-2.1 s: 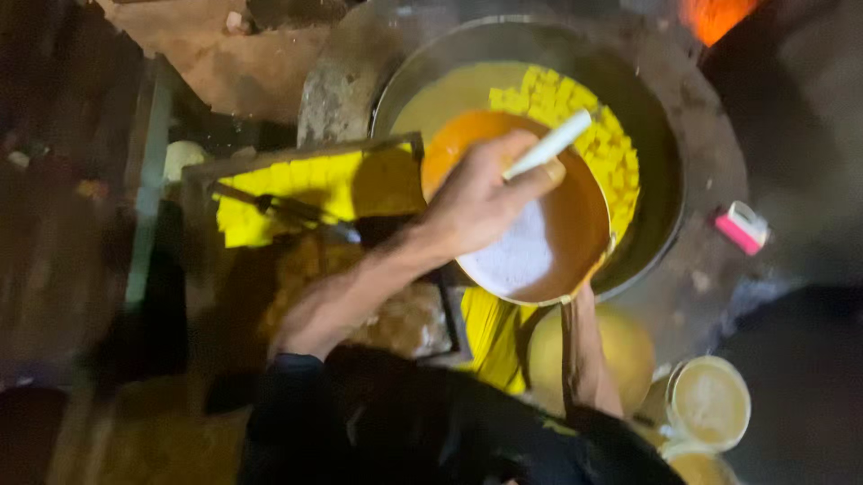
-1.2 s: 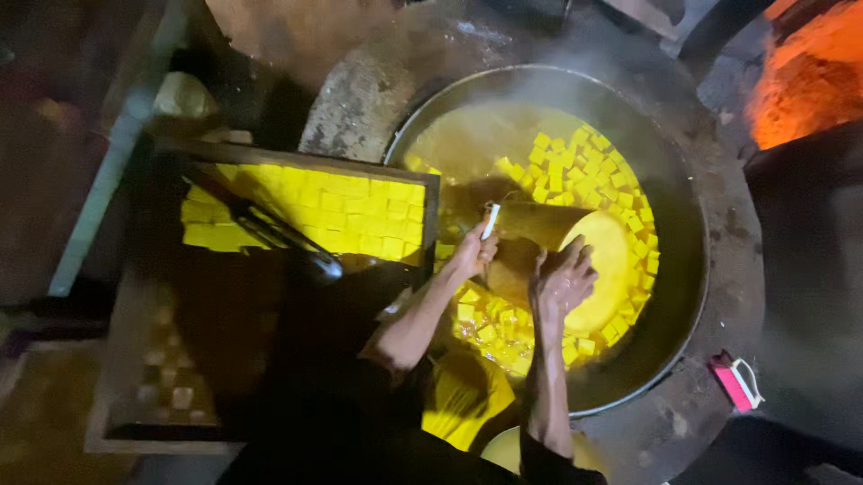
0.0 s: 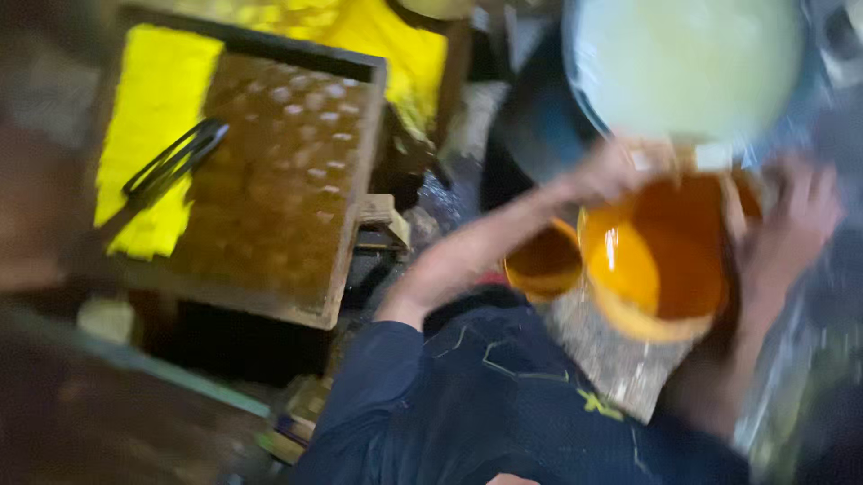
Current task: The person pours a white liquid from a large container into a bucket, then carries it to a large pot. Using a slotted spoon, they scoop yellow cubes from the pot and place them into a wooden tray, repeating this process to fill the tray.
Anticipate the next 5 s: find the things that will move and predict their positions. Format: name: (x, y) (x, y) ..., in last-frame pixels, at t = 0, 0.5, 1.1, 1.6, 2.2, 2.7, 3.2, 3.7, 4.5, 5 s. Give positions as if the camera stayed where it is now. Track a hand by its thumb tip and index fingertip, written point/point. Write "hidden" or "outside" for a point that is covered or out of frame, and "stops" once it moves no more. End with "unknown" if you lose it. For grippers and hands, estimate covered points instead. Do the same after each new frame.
orange-yellow plastic bucket: (661, 252) (567, 261) (500, 247) stops
long black slotted spatula: (159, 172) (159, 172) (159, 172) (159, 172) (159, 172) (200, 180) (135, 175) (125, 168) outside outside
left hand: (681, 164)/(683, 167) (436, 254)/(429, 258) (346, 364)/(351, 367) (225, 388)/(232, 384) (46, 258)/(56, 252) (42, 297)/(45, 299) outside outside outside outside
right hand: (736, 211)/(782, 195) (582, 269)/(585, 259) (457, 146)/(445, 127) (149, 227)/(144, 201) (163, 214)/(184, 189) (191, 225)/(216, 245) (146, 209)/(174, 229) (138, 205)/(158, 224) outside/(143, 10) outside

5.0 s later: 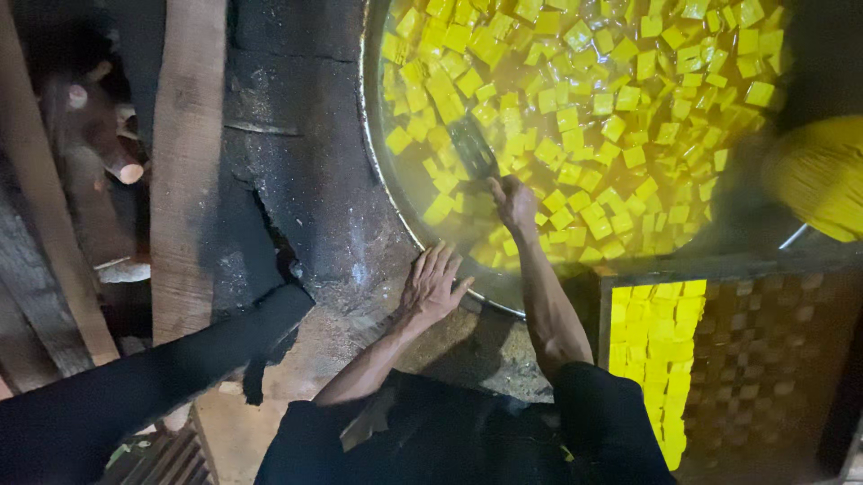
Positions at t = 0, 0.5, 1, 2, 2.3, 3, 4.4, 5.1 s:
long black slotted spatula: (476, 152) (458, 181) (463, 202) (624, 285) (718, 431) (745, 433) (429, 208) (483, 230)
row of yellow tofu cubes: hidden hidden hidden (598, 212) (697, 358) (717, 321) stops
left hand: (476, 277)/(461, 248) (476, 274)/(461, 248) (475, 276)/(460, 253) (479, 289)/(462, 260) (492, 302)/(488, 285) (530, 347)/(528, 332) (483, 308)/(477, 281) (491, 310)/(482, 282)
right hand: (479, 166)/(495, 174) (483, 224)/(498, 221) (465, 210)/(481, 218) (598, 329)/(610, 322) (668, 435)/(677, 434) (676, 423)/(700, 416) (443, 215)/(454, 213) (500, 259)/(516, 256)

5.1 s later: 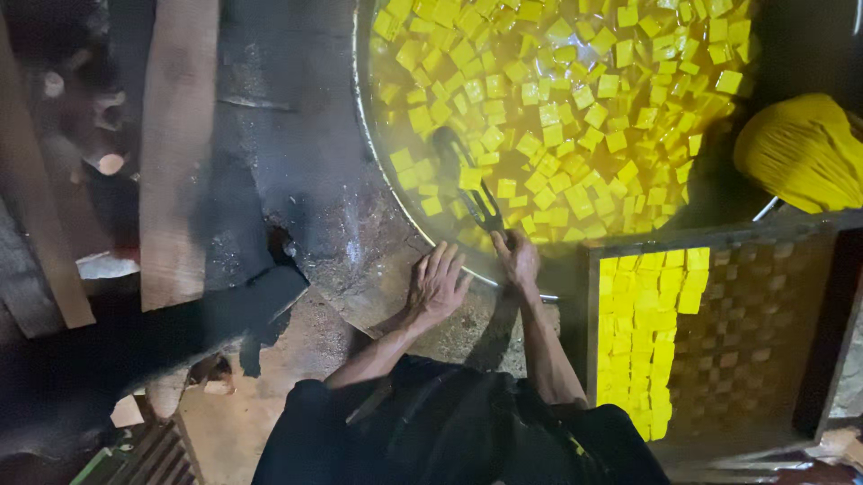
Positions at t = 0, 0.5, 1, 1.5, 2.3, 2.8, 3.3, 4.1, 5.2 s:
long black slotted spatula: (469, 186) (443, 177) (491, 167) (512, 156) (541, 110) (676, 347) (676, 391) (703, 374) (456, 143)
row of yellow tofu cubes: hidden hidden hidden hidden (538, 64) (686, 311) (668, 348) (683, 326) (683, 326)
left hand: (476, 272)/(467, 246) (474, 275)/(465, 248) (477, 278)/(467, 251) (473, 278)/(464, 250) (465, 275)/(453, 247) (479, 288)/(474, 267) (583, 357)/(593, 345) (626, 366)/(643, 353) (490, 264)/(475, 225)
right hand: (485, 223)/(499, 223) (443, 182)/(452, 181) (501, 211)/(508, 217) (509, 157)/(508, 156) (540, 176)/(530, 178) (656, 392)/(665, 388) (662, 431)/(684, 423) (644, 404)/(638, 401) (463, 168)/(477, 169)

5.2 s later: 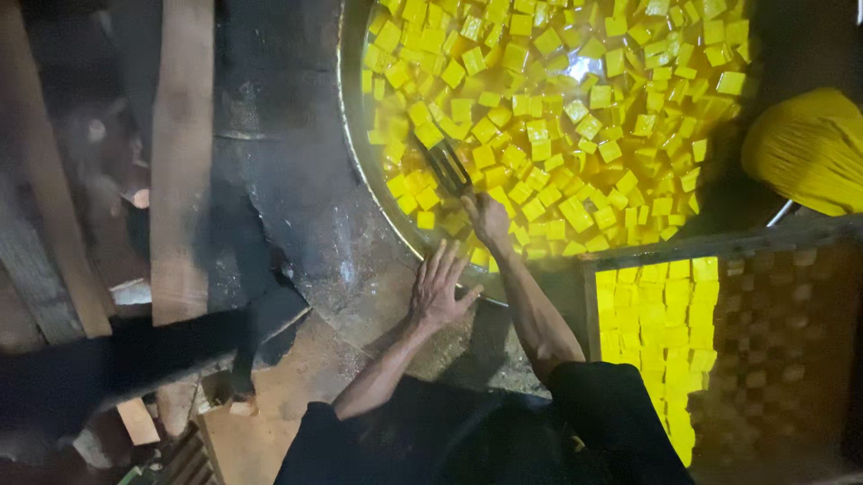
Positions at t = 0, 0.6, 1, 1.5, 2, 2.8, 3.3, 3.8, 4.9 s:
long black slotted spatula: (448, 164) (478, 176) (477, 146) (484, 185) (491, 157) (473, 125) (476, 124) (477, 66) (705, 449)
row of yellow tofu cubes: hidden hidden (470, 115) (486, 171) (494, 145) (473, 113) (476, 104) (480, 44) (702, 433)
left hand: (484, 287)/(468, 246) (484, 286)/(468, 251) (482, 289)/(466, 254) (482, 288)/(468, 250) (479, 287)/(465, 250) (477, 284)/(462, 249) (477, 283)/(463, 249) (477, 277)/(460, 244) (597, 348)/(606, 332)
right hand: (455, 189)/(471, 189) (483, 207)/(498, 216) (483, 189)/(491, 194) (488, 209)/(491, 226) (488, 186)/(494, 201) (473, 142)/(488, 154) (478, 148)/(489, 156) (488, 125)/(488, 131) outside

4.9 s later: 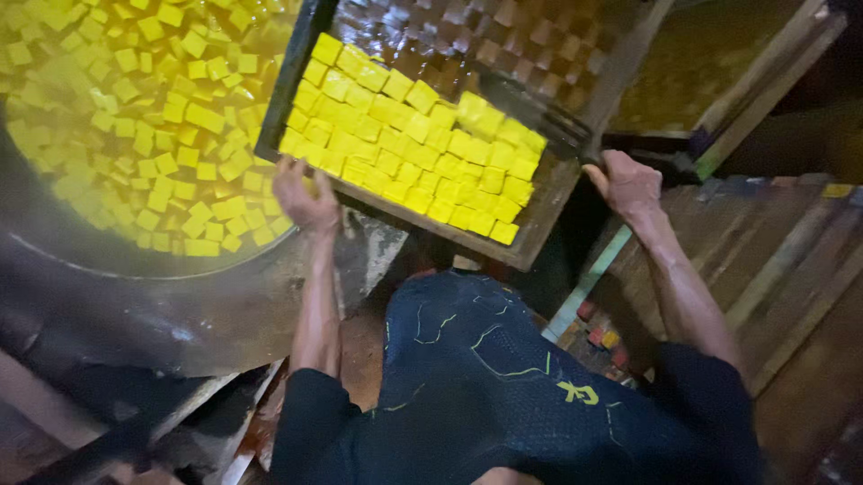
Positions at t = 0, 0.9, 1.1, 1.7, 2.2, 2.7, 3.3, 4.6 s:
long black slotted spatula: (539, 119) (477, 41) (213, 138) (153, 162) outside (215, 169) (123, 174) (88, 142)
left hand: (322, 166)/(304, 151) (324, 180)/(295, 158) (241, 224)/(207, 217) (242, 226)/(208, 220) (228, 227)/(197, 219) (236, 225)/(206, 218) (235, 227)/(208, 220) (248, 229)/(223, 225)
right hand: (580, 169)/(601, 161) (509, 152)/(518, 139) (298, 173)/(309, 177) (168, 168)/(201, 164) (44, 147)/(90, 141) (241, 178)/(267, 168) (154, 184)/(174, 182) (122, 161)/(154, 160)

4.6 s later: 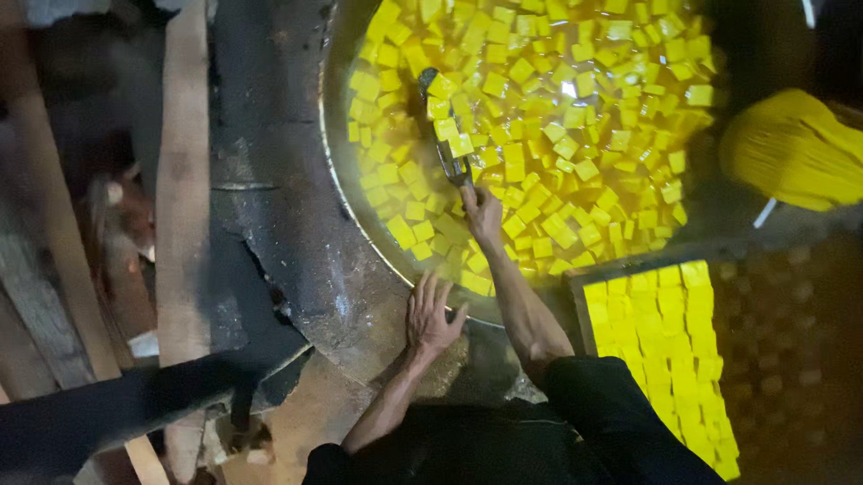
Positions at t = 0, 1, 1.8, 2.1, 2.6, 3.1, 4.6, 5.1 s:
long black slotted spatula: (446, 132) (747, 328) (736, 357) (755, 309) (487, 229) (452, 164) (549, 149) (752, 416)
row of yellow tofu cubes: (448, 119) (723, 301) stops
row of yellow tofu cubes: hidden hidden hidden hidden hidden hidden (554, 128) (764, 396)
left hand: (468, 302)/(451, 274) (678, 298)/(700, 276) (637, 287)/(672, 263) (486, 264)/(491, 239) (462, 270)/(449, 237) (463, 278)/(446, 242) (456, 279)/(446, 248) (679, 367)/(705, 346)
right hand: (455, 175)/(464, 184) (734, 383)/(747, 388) (726, 395)/(745, 396) (706, 375)/(723, 369) (499, 256)/(516, 260) (451, 172)/(465, 180) (555, 235)/(548, 233) (748, 466)/(756, 467)

